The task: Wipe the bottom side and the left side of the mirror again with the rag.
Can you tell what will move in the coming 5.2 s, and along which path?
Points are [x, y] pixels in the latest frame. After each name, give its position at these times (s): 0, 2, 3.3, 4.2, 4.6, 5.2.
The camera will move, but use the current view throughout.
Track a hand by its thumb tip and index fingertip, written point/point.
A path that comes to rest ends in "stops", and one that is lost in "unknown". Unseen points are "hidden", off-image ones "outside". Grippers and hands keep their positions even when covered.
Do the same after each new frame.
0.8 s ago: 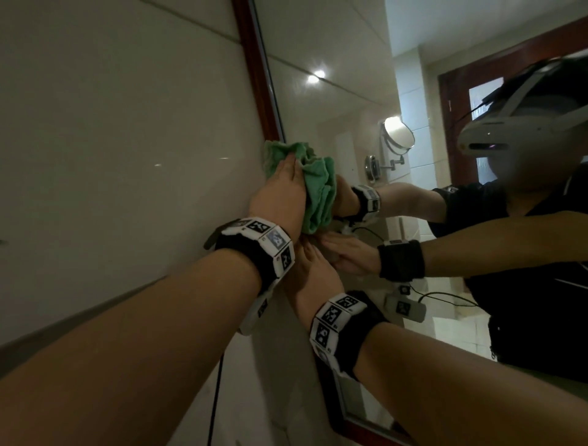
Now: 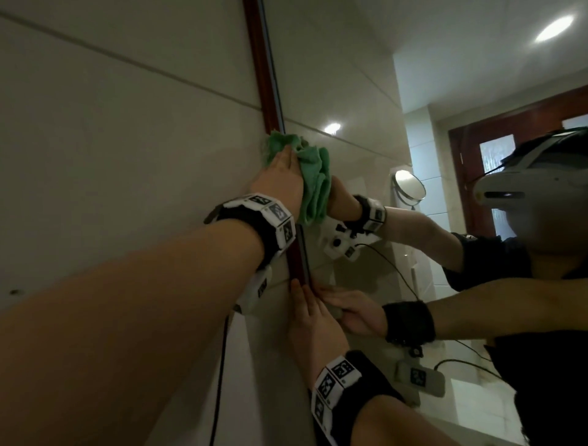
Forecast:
green rag: [304, 171] [312, 230] outside hidden hidden [383, 438]
left hand: [296, 187]/[292, 146] [302, 239]/[305, 207] outside unknown
right hand: [291, 328]/[284, 314] [275, 334]/[289, 310] [308, 340]/[301, 304] [326, 406]/[311, 367] unknown

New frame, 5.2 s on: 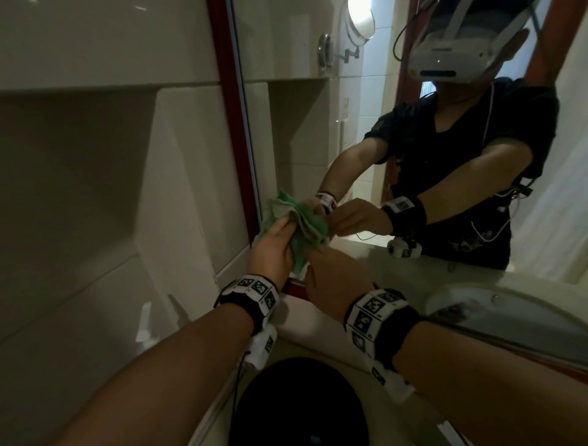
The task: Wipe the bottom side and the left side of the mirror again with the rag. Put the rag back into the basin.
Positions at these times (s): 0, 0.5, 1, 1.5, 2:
green rag: [299, 227] [300, 239] [306, 338] outside [270, 404]
left hand: [288, 240]/[295, 220] [287, 227]/[284, 223] [305, 325]/[302, 321] [301, 437]/outside [273, 384]/[267, 381]
right hand: [308, 264]/[303, 254] [301, 276]/[309, 290] [307, 322]/[330, 304] outside [275, 393]/[281, 388]

